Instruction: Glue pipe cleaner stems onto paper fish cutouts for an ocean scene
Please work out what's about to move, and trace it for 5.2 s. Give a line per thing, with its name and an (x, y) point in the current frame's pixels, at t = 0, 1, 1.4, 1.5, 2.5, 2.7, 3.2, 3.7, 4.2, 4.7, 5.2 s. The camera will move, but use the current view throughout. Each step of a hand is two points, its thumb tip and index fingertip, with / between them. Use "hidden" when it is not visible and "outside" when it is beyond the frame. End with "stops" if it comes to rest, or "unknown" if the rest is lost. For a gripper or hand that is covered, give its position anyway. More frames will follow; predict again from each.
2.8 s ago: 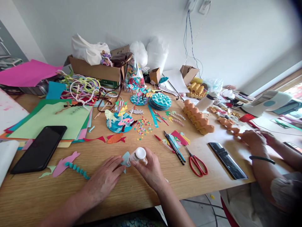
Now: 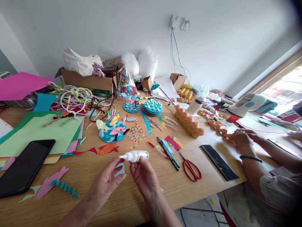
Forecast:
white glue bottle: (136, 156) (157, 125) stops
white curled pipe cleaner: (161, 189) (161, 189) (161, 189) (161, 189) (127, 173) (125, 172) stops
left hand: (123, 172)/(126, 158) (115, 169)/(122, 164) unknown
right hand: (140, 158)/(138, 154) (153, 131)/(155, 129) (155, 130)/(156, 127) (156, 131)/(158, 128) (133, 173)/(127, 175) (130, 173)/(126, 175) (128, 174)/(127, 175) (127, 176)/(124, 174) (127, 176)/(122, 176) stops

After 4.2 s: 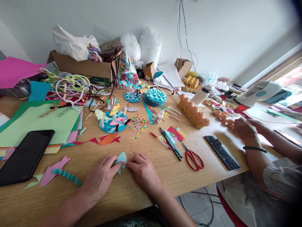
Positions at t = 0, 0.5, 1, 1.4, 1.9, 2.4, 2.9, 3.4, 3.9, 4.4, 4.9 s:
left hand: (111, 167)/(124, 162) (110, 165)/(125, 162) (112, 165)/(125, 163) (114, 165)/(124, 162) (113, 165)/(125, 162) (115, 166)/(125, 163) (112, 166)/(125, 162) (112, 163)/(122, 153) (111, 159)/(113, 148) (116, 159)/(117, 149) (117, 157)/(119, 149)

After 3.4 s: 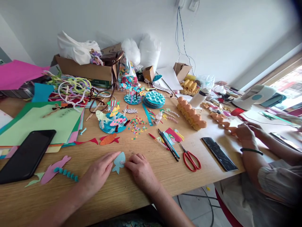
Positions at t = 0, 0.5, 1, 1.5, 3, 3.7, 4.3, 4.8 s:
light blue paper fish: (119, 162) (119, 162) (119, 162) (119, 162) (119, 160) (120, 159) (123, 159) (151, 140)
white curled pipe cleaner: (123, 164) (123, 163) (123, 163) (123, 163) (124, 162) (129, 162) (131, 162) (158, 143)
left hand: (111, 163)/(121, 153) (110, 158)/(112, 148) (115, 158)/(116, 149) (116, 157)/(118, 149) (125, 160)/(126, 146) (124, 160)/(127, 146) (126, 160)/(128, 145) (127, 155)/(127, 140)
right hand: (126, 166)/(123, 166) (128, 164)/(122, 164) (128, 165)/(122, 165) (129, 164)/(122, 165) (130, 161)/(124, 162) (126, 162)/(126, 164) (130, 164)/(131, 164) (159, 143)/(158, 144)

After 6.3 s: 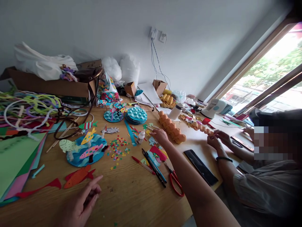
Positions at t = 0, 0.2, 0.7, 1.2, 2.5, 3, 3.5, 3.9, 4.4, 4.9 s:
pink curled pipe cleaner: hidden hidden hidden (156, 129) (111, 199) (114, 194) (110, 195) (116, 191) (125, 192) (125, 192)
left hand: (96, 195)/(101, 178) (96, 195)/(102, 178) (97, 194)/(102, 179) (99, 194)/(103, 180) (91, 210)/(107, 203) (95, 211)/(110, 202) (93, 215)/(109, 204) (86, 223)/(109, 206) (82, 226)/(106, 208) (82, 226)/(106, 211)
right hand: (151, 133)/(152, 134) (150, 134)/(152, 133) (151, 134)/(153, 133) (157, 130)/(156, 131) (115, 198)/(110, 203) (120, 193)/(114, 199) (114, 196)/(110, 200) (120, 190)/(117, 194) (143, 159)/(142, 154) (137, 141)/(139, 138)

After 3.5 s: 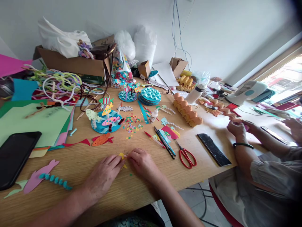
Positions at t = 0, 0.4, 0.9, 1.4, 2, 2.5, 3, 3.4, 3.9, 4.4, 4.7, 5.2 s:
white glue bottle: (155, 114) (155, 114) (155, 114) (154, 114) (151, 154) (145, 157) (139, 158) (136, 156) stops
pink curled pipe cleaner: (126, 156) (131, 154) (139, 156) (139, 156) (139, 156) (139, 156) hidden hidden hidden hidden hidden hidden
left hand: (114, 166)/(126, 162) (110, 170)/(126, 164) (107, 172)/(124, 164) (107, 172)/(123, 166) (108, 171)/(122, 166) (109, 171)/(122, 166) (111, 170)/(122, 166) (114, 170)/(123, 166) stops
right hand: (130, 157)/(127, 160) (134, 154)/(132, 156) (155, 133)/(155, 130) (150, 119)/(152, 116) (150, 160)/(151, 156) (147, 158)/(149, 154) (135, 159)/(138, 154) (132, 158)/(136, 154) (130, 159)/(134, 156) stops

